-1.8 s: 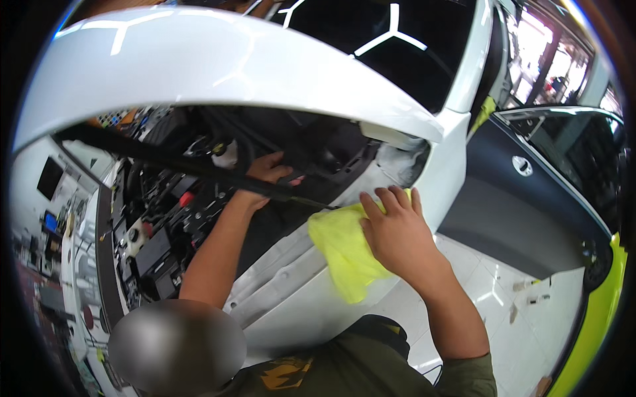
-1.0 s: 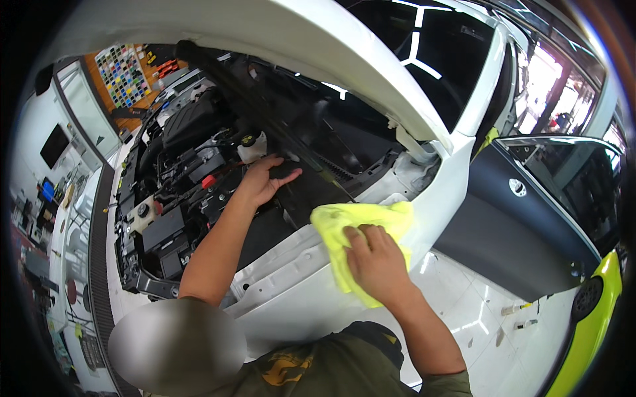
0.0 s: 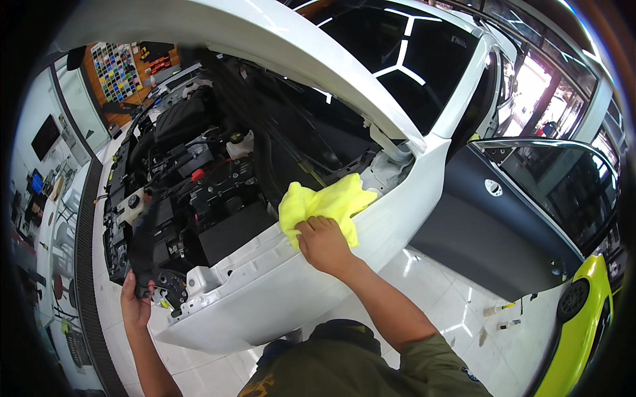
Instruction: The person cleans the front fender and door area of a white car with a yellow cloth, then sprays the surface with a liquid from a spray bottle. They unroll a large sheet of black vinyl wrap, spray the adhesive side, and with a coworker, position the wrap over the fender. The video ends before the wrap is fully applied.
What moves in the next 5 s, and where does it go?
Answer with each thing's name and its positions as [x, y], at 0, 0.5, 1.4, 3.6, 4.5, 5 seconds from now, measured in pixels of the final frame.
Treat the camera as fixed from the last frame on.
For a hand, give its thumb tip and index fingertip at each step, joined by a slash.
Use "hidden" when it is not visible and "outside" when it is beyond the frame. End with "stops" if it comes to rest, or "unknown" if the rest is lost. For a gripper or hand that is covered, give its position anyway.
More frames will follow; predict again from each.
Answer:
yellow microfiber cloth: [323, 207] [232, 340] outside outside [538, 390] [560, 346]
black plastic trim piece: [146, 243] [136, 393] hidden outside [546, 351] [571, 300]
left hand: [131, 275]/[137, 268] outside unknown
right hand: [301, 237]/[301, 228] [266, 341]/[257, 326] outside outside [540, 392]/[540, 392] [565, 346]/[563, 347]

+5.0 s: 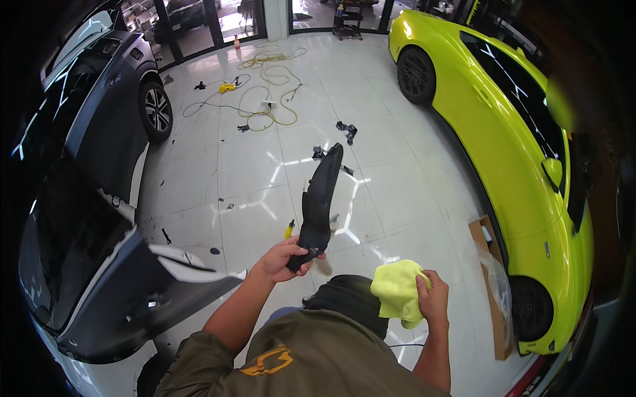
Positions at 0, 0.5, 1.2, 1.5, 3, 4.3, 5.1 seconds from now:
yellow microfiber cloth: [399, 290] [326, 144] [188, 124] [152, 138] [99, 230] [110, 164] [185, 86]
black plastic trim piece: [319, 206] [270, 106] [96, 169] [72, 233] hidden hidden hidden
left hand: [304, 251]/[317, 241] [262, 133]/[269, 128] [100, 180]/[106, 172] [78, 233]/[80, 233] unknown
right hand: [419, 277]/[421, 274] [335, 133]/[337, 131] [189, 102]/[190, 102] [146, 128]/[145, 127] [96, 223]/[98, 224] [112, 155]/[113, 155] [195, 127]/[202, 128]

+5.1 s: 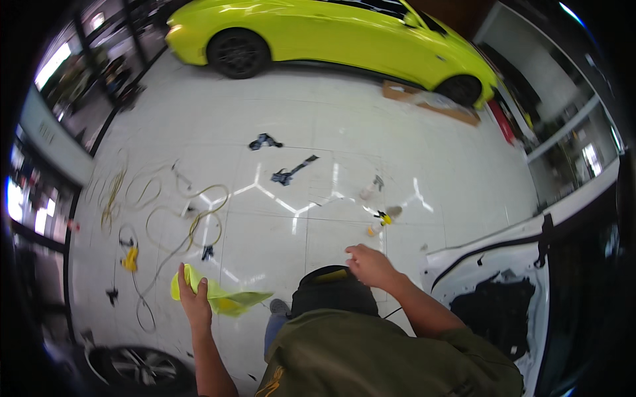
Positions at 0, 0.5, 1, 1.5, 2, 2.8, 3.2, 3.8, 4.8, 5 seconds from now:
yellow microfiber cloth: [217, 296] [381, 156] [449, 119] [508, 151] [551, 212] [544, 363] [537, 394] [546, 387] [548, 367] [556, 355]
left hand: [200, 280]/[190, 265] [415, 186]/[428, 190] [447, 103]/[454, 108] [513, 148]/[515, 152] [547, 204]/[548, 209] [557, 306]/[556, 311] [557, 351]/[559, 354] [550, 365]/[555, 367] [560, 346]/[565, 347] [562, 324]/[564, 323]
right hand: [348, 264]/[347, 255] [378, 153]/[374, 147] [451, 115]/[443, 117] [511, 151]/[506, 149] [544, 207]/[542, 209] [546, 357]/[544, 363] outside [546, 389]/outside [549, 368]/[548, 372] [556, 353]/[556, 357]

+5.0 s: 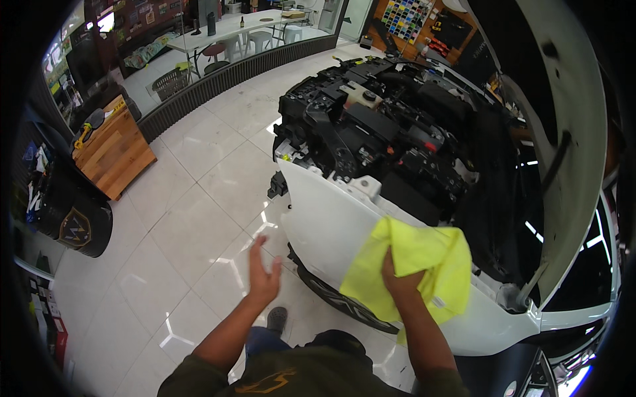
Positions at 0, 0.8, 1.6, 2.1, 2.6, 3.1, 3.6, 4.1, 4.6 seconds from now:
yellow microfiber cloth: [412, 268] [468, 309] [516, 330] [525, 318] [512, 336] [444, 344] [436, 347] [407, 344] [407, 343]
left hand: [280, 261]/[263, 238] [347, 256]/[350, 235] [514, 314]/[518, 301] [513, 310]/[511, 306] [519, 309]/[518, 295] [525, 304]/[527, 287] [510, 311]/[530, 299] [515, 302]/[535, 294] [497, 296]/[517, 288]
right hand: [390, 251]/[398, 235] [470, 299]/[490, 293] [517, 322]/[526, 317] [519, 316]/[529, 308] [508, 329]/[515, 321] [448, 337]/[453, 336] [449, 340]/[448, 346] [423, 339]/[418, 338] [421, 345]/[417, 343]

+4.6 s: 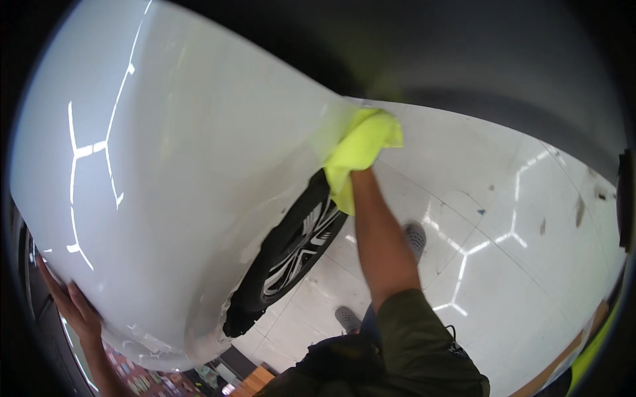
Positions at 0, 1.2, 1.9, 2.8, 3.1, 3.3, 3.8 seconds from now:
yellow microfiber cloth: [360, 149] [256, 344] [208, 363] outside outside [318, 390] outside
left hand: [62, 275]/[36, 250] [216, 394]/[206, 387] outside/[250, 389] outside outside outside outside/[263, 394]
right hand: [360, 118]/[363, 119] [245, 343]/[244, 332] [217, 371]/[211, 366] [386, 395]/[391, 387] outside outside outside

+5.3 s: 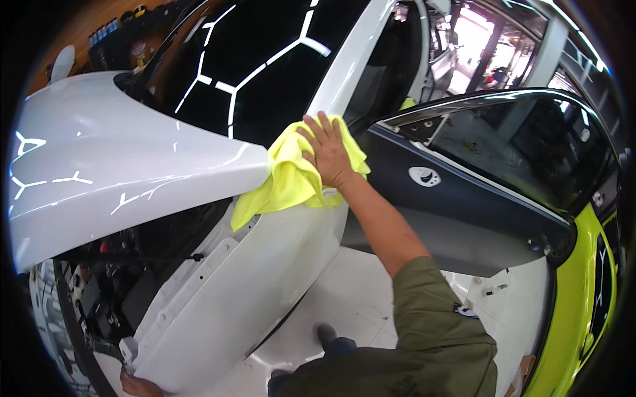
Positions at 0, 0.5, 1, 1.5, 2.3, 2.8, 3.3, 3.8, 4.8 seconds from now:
yellow microfiber cloth: [296, 171] [294, 195] [317, 174] [167, 342] [140, 387] [166, 374] [169, 381] [212, 389] outside
left hand: [126, 374]/[123, 368] [125, 375]/[122, 371] [133, 378]/[129, 373] [167, 389]/[149, 384] outside outside outside/[168, 395] outside/[137, 390] [119, 378]/[108, 359]
right hand: [298, 160]/[295, 135] [279, 184]/[271, 162] [279, 173]/[285, 138] [171, 357]/[148, 343] [148, 391]/[138, 393] [161, 368]/[141, 360] [169, 376]/[147, 366] [214, 394]/[207, 380] [204, 389]/[201, 381]

